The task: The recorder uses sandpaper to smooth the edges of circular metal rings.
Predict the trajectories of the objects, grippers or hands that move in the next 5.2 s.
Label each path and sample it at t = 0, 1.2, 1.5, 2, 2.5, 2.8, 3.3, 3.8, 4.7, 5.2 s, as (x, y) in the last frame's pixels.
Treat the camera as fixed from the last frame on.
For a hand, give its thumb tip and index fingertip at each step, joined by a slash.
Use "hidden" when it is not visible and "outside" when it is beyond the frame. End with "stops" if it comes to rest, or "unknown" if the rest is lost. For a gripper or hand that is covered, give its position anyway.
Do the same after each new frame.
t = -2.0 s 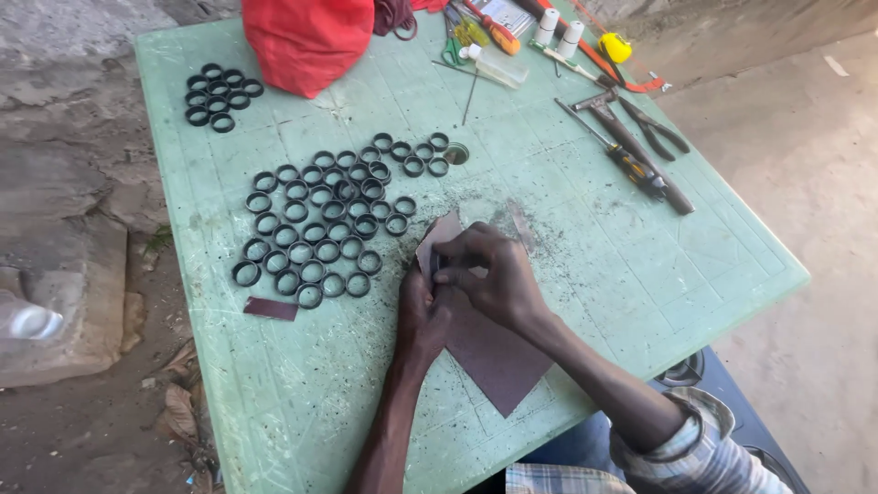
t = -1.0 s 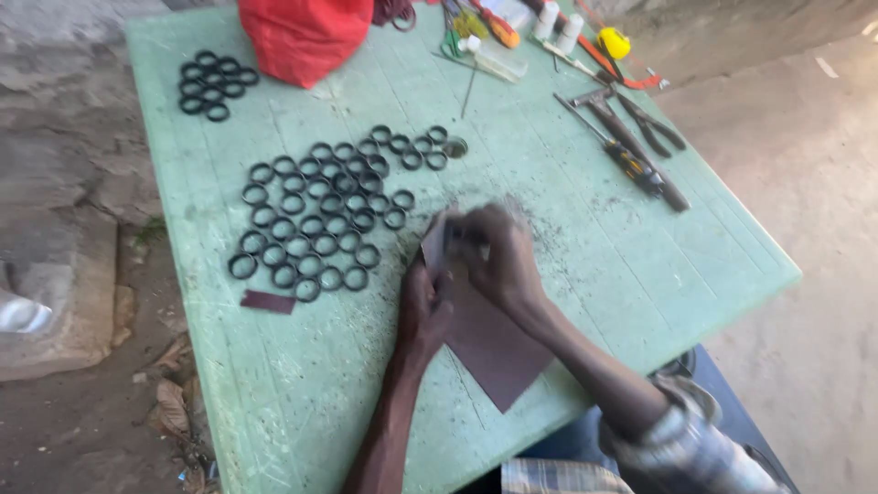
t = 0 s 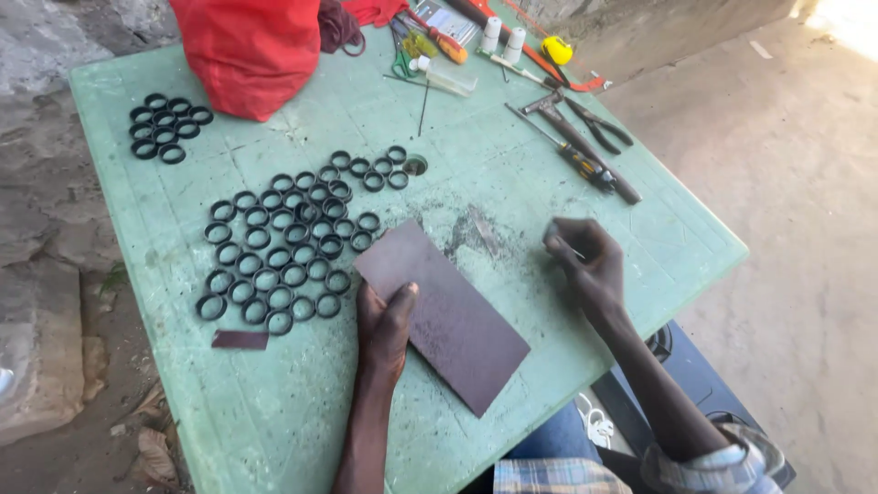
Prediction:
large maroon sandpaper sheet: (443, 314) (459, 319) (471, 316) (463, 367) (452, 355) (446, 371) (453, 407) (440, 437) (430, 418) (424, 420)
dark metal ring: (556, 242) (547, 236) (574, 249) (577, 258) (567, 249) (565, 258) (542, 291) hidden hidden hidden
left hand: (414, 288)/(399, 251) (435, 292)/(423, 255) (447, 286)/(430, 255) (434, 350)/(411, 317) (423, 338)/(382, 331) (429, 328)/(393, 309) (487, 408)/(423, 383) (474, 431)/(432, 397) (469, 491)/(443, 441) outside/(437, 448)
right hand: (549, 242)/(556, 226) (545, 242)/(548, 229) (573, 255)/(577, 244) (578, 266)/(582, 253) (568, 261)/(561, 244) (568, 272)/(559, 255) (543, 299)/(539, 285) (458, 394)/(451, 382) (444, 378)/(439, 372) (445, 362)/(442, 361)

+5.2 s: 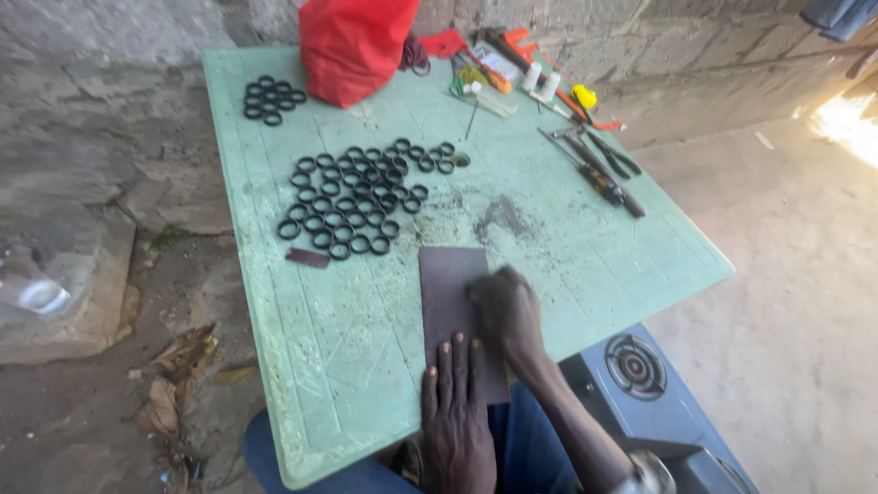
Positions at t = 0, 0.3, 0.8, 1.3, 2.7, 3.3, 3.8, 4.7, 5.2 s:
dark metal ring: hidden hidden hidden hidden hidden hidden (469, 274) (480, 315) hidden
right hand: (478, 289)/(475, 290) (478, 297)/(472, 296) (482, 302)/(475, 300) (485, 279)/(478, 282) (477, 245)/(474, 245) (486, 301)/(484, 301) (477, 255)/(483, 263) (477, 315)/(479, 304) (470, 267)/(482, 271)

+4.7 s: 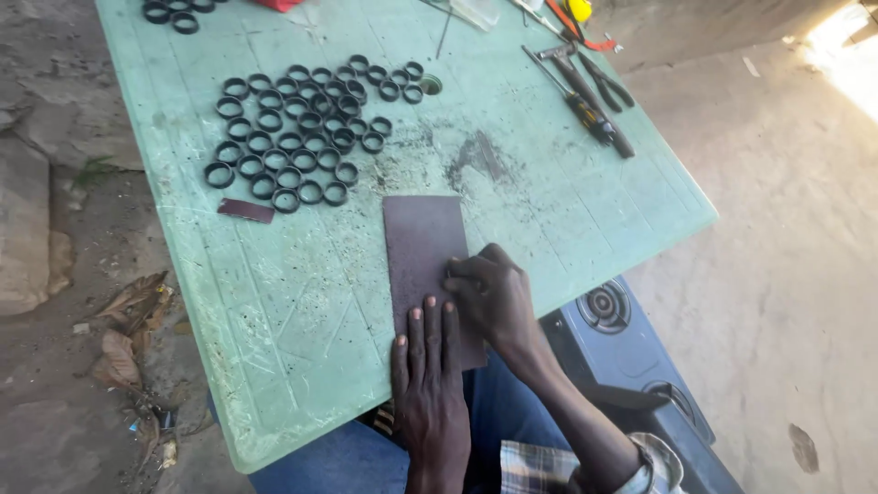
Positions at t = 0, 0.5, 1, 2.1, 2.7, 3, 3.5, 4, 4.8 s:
dark metal ring: (454, 272) hidden hidden hidden hidden hidden hidden hidden (444, 226)
right hand: (450, 271)/(452, 259) (443, 217)/(458, 221) (434, 198)/(456, 196) (436, 250)/(448, 245) (424, 194)/(439, 193) (426, 214)/(439, 206) (432, 193)/(453, 188) (437, 216)/(453, 210) (450, 223)/(441, 182)

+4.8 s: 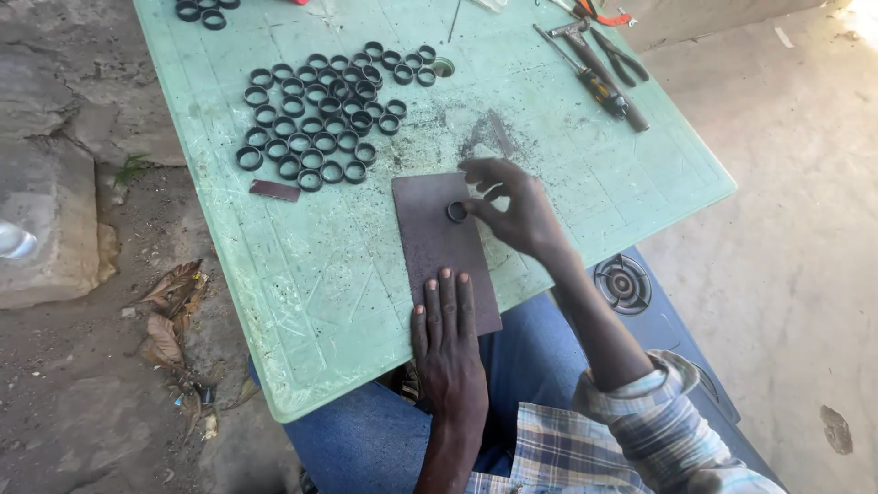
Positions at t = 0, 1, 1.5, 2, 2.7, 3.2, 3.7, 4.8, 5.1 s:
dark metal ring: (457, 211) (445, 174) hidden hidden (442, 166) (448, 185) hidden hidden (463, 182)
left hand: (470, 339)/(461, 279) (465, 327)/(455, 271) (462, 340)/(455, 279) (461, 332)/(455, 274) (461, 322)/(453, 265) (466, 338)/(460, 275) (470, 328)/(460, 273) (470, 332)/(472, 277) (465, 339)/(472, 279)
right hand: (462, 208)/(454, 170) (452, 176)/(445, 173) (449, 188)/(444, 191) (448, 214)/(449, 212) (455, 181)/(452, 177) (450, 185)/(446, 183) (448, 184)/(446, 187) (476, 220)/(472, 219) (462, 184)/(460, 174)

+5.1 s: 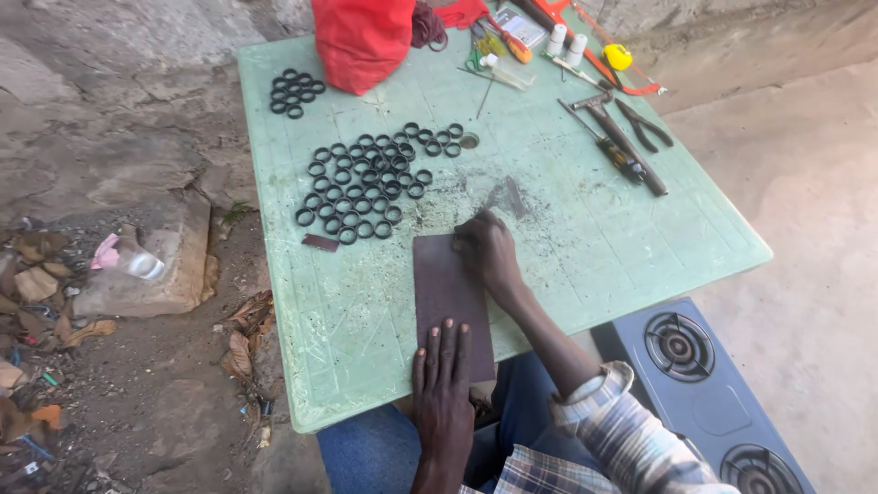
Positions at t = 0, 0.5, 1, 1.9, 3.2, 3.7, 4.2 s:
left hand: (452, 384)/(461, 329) (455, 384)/(460, 329) (456, 370)/(455, 318) (458, 376)/(458, 321) (459, 378)/(462, 325) (454, 376)/(461, 321) (468, 375)/(462, 324)
right hand: (461, 243)/(460, 234) (466, 241)/(461, 240) (466, 261)/(465, 250) (470, 286)/(470, 277) (462, 249)/(458, 242) (459, 233)/(456, 226) (465, 258)/(467, 247)

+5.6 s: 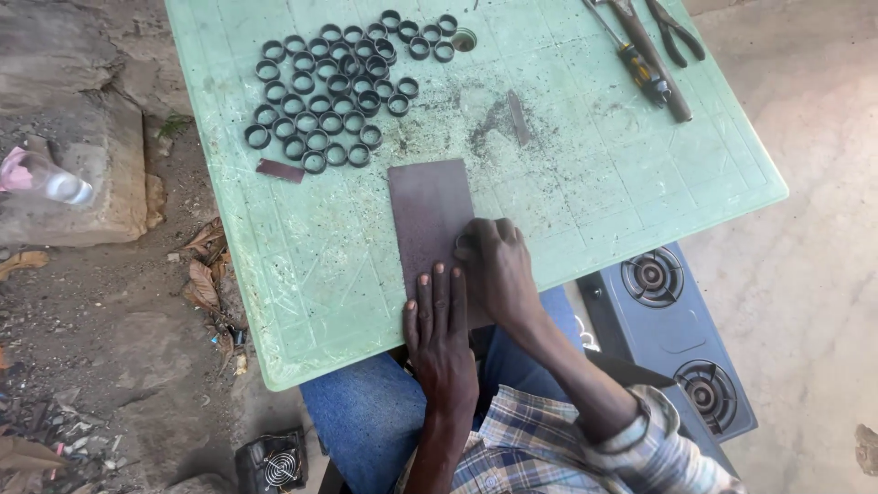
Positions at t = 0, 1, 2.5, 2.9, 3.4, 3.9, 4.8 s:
large maroon sandpaper sheet: (438, 244) (428, 231) stops
dark metal ring: hidden hidden (436, 156) (436, 156) (435, 161) (432, 162) (448, 200)
left hand: (448, 333)/(455, 273) (444, 315)/(447, 262) (448, 312)/(444, 263) (447, 311)/(445, 264) (450, 311)/(441, 264) (447, 313)/(440, 264) (457, 306)/(453, 245)
right hand: (462, 243)/(468, 227) (456, 220)/(462, 209) outside outside (434, 169)/(427, 150) (431, 166)/(428, 158) (450, 194)/(445, 197)

